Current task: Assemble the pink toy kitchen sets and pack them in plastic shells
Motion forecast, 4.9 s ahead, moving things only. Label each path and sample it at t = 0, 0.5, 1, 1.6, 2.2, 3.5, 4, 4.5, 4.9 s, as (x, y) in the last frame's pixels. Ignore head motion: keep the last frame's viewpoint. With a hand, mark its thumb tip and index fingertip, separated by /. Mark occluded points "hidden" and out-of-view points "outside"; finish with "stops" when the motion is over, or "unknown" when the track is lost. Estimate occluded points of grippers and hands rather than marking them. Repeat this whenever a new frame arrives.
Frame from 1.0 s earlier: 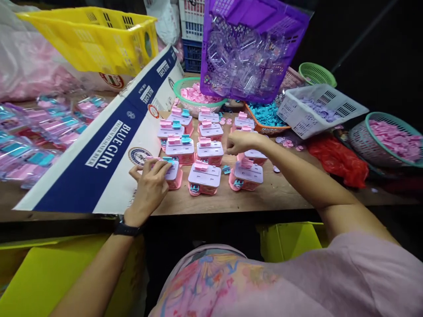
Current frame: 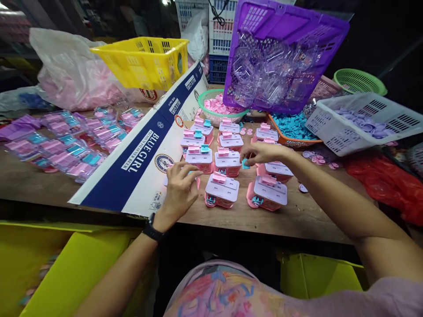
teal plastic clip: (245, 163) (235, 119) (234, 118) (236, 119) (236, 121) hidden hidden hidden (235, 121)
left hand: (192, 177)/(204, 174) (197, 146)/(207, 145) (223, 126)/(232, 126) (228, 126)/(231, 130) (226, 127)/(232, 130) (245, 120)/(239, 120) (246, 121)/(244, 116) (236, 119)/(235, 119) (226, 137)/(237, 138)
right hand: (245, 166)/(241, 165) (232, 122)/(235, 122) (232, 121)/(235, 122) (242, 116)/(243, 118) (278, 138)/(277, 132) (245, 119)/(245, 122) (243, 119)/(243, 121) (241, 124)/(239, 125) (236, 131)/(234, 131)

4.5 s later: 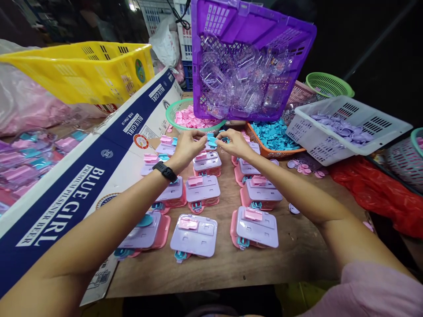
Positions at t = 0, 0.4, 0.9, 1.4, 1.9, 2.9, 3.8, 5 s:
teal plastic clip: (211, 141) hidden hidden hidden (212, 152) stops
teal plastic clip: hidden hidden hidden (226, 161) (211, 174) (211, 182) (210, 179) (210, 179)
teal plastic clip: hidden hidden hidden hidden hidden (231, 174) (215, 215) (210, 235)
left hand: (207, 139)/(208, 138) (201, 159)/(214, 158) (203, 161)/(211, 162) (232, 163)/(226, 164) (205, 172)/(208, 173) (204, 187)/(215, 184) (205, 230)/(211, 224) (197, 253)/(214, 238)
right hand: (216, 142)/(215, 143) (213, 149)/(211, 149) (218, 150)/(216, 153) (222, 165)/(223, 155) (209, 177)/(213, 174) (218, 152)/(214, 158) (212, 220)/(217, 223) (278, 203)/(264, 227)

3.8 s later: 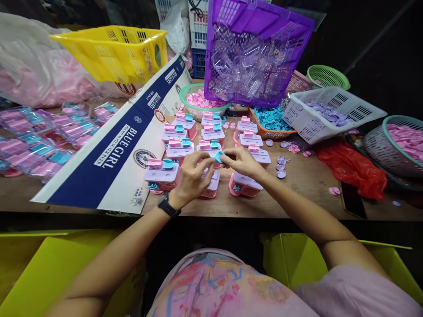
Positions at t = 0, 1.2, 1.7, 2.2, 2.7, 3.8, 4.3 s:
teal plastic clip: (219, 157) (214, 172) (212, 170) stops
left hand: (211, 163)/(216, 162) (204, 183)/(217, 175) (212, 192)/(221, 187) (230, 190)/(239, 186) (240, 189)/(251, 185) (233, 139)/(239, 140) (252, 116)/(254, 116)
right hand: (217, 158)/(219, 165) (259, 139)/(250, 158) (273, 150)/(279, 166) (276, 150)/(282, 164) (286, 139)/(289, 150) (257, 127)/(254, 122) (265, 108)/(268, 106)

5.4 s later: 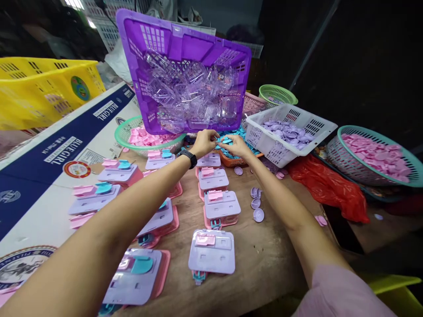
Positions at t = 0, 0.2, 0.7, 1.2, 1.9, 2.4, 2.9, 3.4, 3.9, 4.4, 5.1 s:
teal plastic clip: (219, 141) (214, 149) hidden hidden hidden (215, 154) stops
teal plastic clip: hidden hidden hidden hidden (224, 161) (221, 168) stops
teal plastic clip: hidden hidden hidden hidden hidden (228, 166) (229, 168) (238, 184) (231, 194) stops
left hand: (215, 143)/(219, 139) (207, 149)/(214, 147) (202, 161)/(215, 160) (212, 158)/(220, 156) (220, 161)/(219, 161) (207, 180)/(222, 176) (206, 180)/(218, 181) (241, 189)/(237, 187) (216, 195)/(227, 192) (212, 204)/(229, 203) (216, 205)/(228, 204)
right hand: (216, 145)/(220, 144) (214, 148)/(219, 149) (214, 152)/(217, 155) (219, 151)/(223, 152) (224, 159)/(226, 164) (223, 169)/(222, 170) (224, 171)/(223, 173) (231, 189)/(233, 191) (232, 190)/(233, 193) (231, 190)/(230, 191) (230, 192)/(231, 196)

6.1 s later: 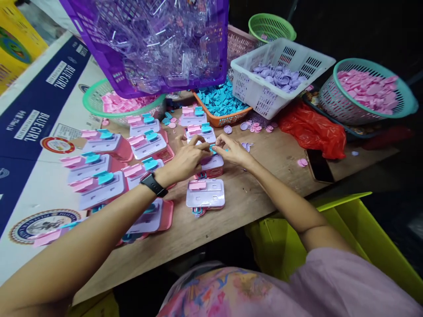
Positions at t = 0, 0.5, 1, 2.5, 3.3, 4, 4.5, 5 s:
teal plastic clip: hidden (234, 156) (227, 181) (215, 181) (214, 180) (200, 182) (200, 181) (200, 186)
bunch of lavender plastic discs: (246, 150) (246, 150) (246, 150) (246, 150) (246, 150) (246, 150) (246, 150) (234, 148)
left hand: (195, 160)/(212, 159) (200, 157)/(214, 154) (223, 185)/(232, 178) (198, 198)/(215, 188) (200, 201)/(217, 192) (197, 207)/(204, 191) (197, 208)/(205, 191) (198, 211)/(204, 193)
right hand: (212, 148)/(215, 147) (230, 142)/(231, 145) (221, 179)/(221, 163) (215, 185)/(215, 183) (214, 185)/(217, 179) (214, 182)/(211, 176) (249, 140)/(241, 137) (230, 147)/(228, 142)

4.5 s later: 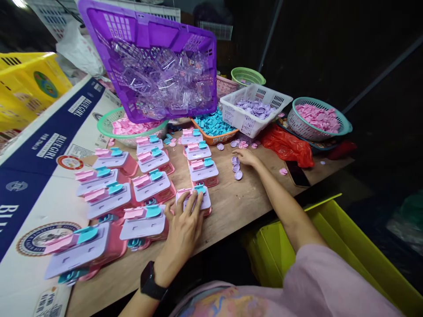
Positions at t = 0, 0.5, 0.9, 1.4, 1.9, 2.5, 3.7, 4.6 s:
bunch of lavender plastic discs: (237, 167) (226, 161) (174, 155) (15, 179) outside outside (56, 167) outside
left hand: (198, 210)/(204, 195) (199, 212)/(204, 197) (173, 167)/(177, 162) (108, 172)/(106, 167) (76, 174)/(76, 166) (72, 167)/(72, 163) (102, 166)/(89, 161) (61, 164)/(59, 155)
right hand: (239, 155)/(232, 153) (223, 162)/(222, 158) (190, 161)/(188, 154) (108, 178)/(94, 174) (74, 176)/(58, 171) (88, 168)/(86, 167) (112, 165)/(112, 167) (69, 166)/(69, 162)

